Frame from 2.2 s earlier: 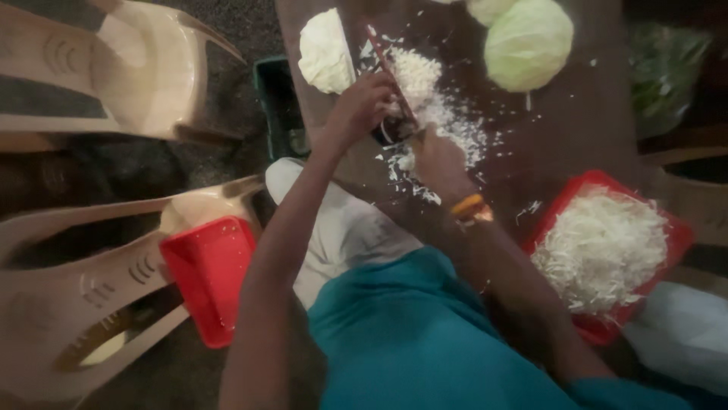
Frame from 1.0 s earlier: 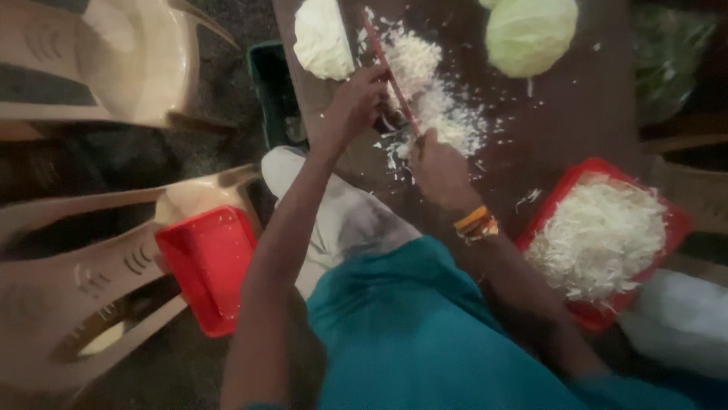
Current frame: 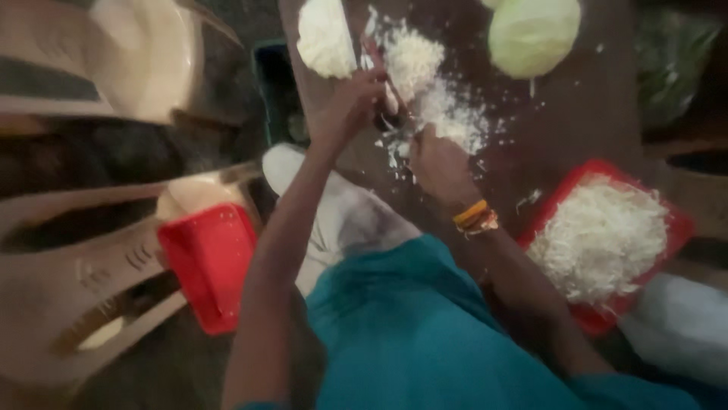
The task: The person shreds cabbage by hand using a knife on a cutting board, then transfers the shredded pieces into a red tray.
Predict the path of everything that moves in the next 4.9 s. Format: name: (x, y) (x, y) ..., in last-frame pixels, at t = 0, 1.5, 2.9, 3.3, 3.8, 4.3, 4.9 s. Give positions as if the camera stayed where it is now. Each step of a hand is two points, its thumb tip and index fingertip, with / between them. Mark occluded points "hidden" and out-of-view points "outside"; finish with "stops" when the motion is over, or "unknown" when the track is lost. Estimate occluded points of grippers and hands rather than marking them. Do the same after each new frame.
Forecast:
long red-bladed knife: (392, 87) (403, 62) (391, 66) (391, 69) (392, 74) (383, 75) (401, 67)
bunch of chopped cabbage: (409, 63) (412, 54) (414, 48) (414, 53) stops
right hand: (414, 144)/(429, 136) (423, 133)/(433, 133) (409, 138)/(427, 118) (415, 142)/(430, 130) (410, 148)/(421, 140) (402, 145)/(419, 115) (419, 131)/(431, 129)

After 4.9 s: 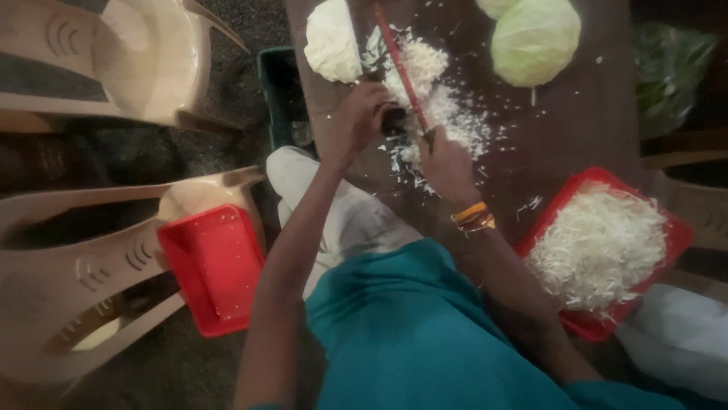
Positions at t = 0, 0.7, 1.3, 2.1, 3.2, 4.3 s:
long red-bladed knife: (404, 77) (384, 89) (380, 88) (395, 104) (483, 71) (440, 120)
bunch of chopped cabbage: (415, 68) (408, 73) (404, 68) (419, 64) (443, 112) (422, 147)
left hand: (385, 108)/(386, 100) (377, 113)/(394, 107) (374, 110)/(388, 104) (387, 98)/(390, 92) (447, 114)/(447, 71) (388, 100)/(348, 57)
right hand: (421, 140)/(433, 137) (414, 145)/(426, 133) (404, 158)/(417, 137) (408, 149)/(418, 129) (466, 155)/(465, 158) (443, 181)/(446, 182)

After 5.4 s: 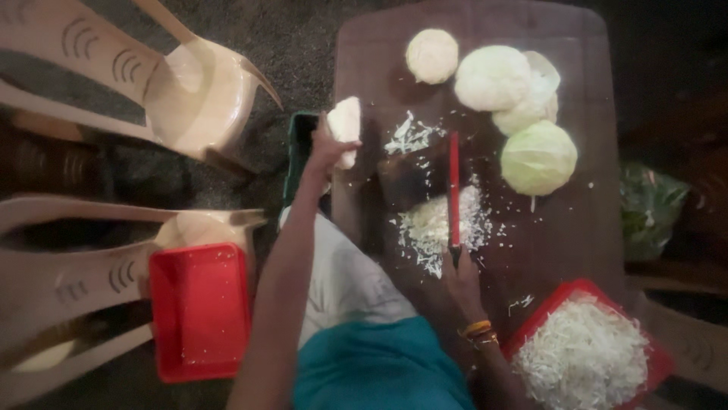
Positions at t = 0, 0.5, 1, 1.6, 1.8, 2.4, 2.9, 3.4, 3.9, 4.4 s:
long red-bladed knife: (454, 194) (472, 191) (466, 188) (449, 186) (445, 180) (439, 171) (436, 160) (435, 163) (435, 161) (429, 162)
white cabbage wedge: (345, 130) (422, 167) (425, 174) (409, 168) (407, 167) (412, 168) (412, 166) stops
left hand: (359, 147)/(318, 111) (401, 197)/(421, 132) (429, 188)/(437, 153) (439, 181)/(448, 183) (434, 173)/(440, 176) (429, 174)/(430, 176) (429, 174)/(434, 176) (420, 168)/(426, 171) (431, 171)/(434, 168) (427, 184)/(426, 148)
right hand: (445, 250)/(447, 255) (453, 247)/(456, 247) (453, 244)/(458, 244) (449, 224)/(457, 227) (444, 212)/(458, 206) (440, 213)/(452, 204) (438, 207)/(447, 208) (435, 207)/(448, 202) (435, 208)/(446, 208) (429, 203)/(443, 204)

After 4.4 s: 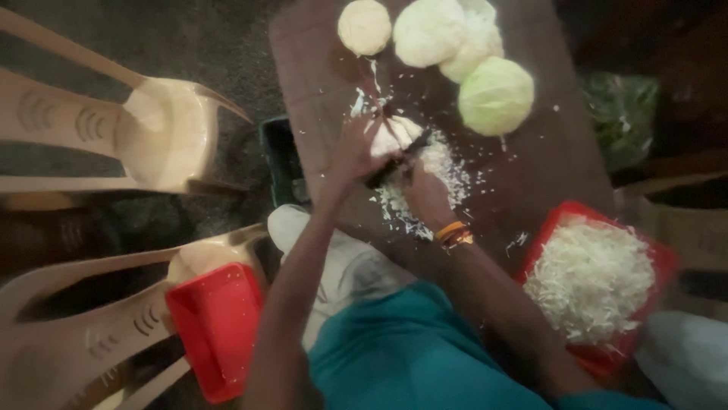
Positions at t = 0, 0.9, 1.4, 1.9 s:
left hand: (393, 154)/(382, 119) (380, 145)/(383, 147) (379, 142)/(380, 141) (381, 141)/(382, 139)
right hand: (402, 173)/(416, 169) (412, 184)/(422, 188) (403, 170)/(412, 166) (402, 176)/(408, 156)

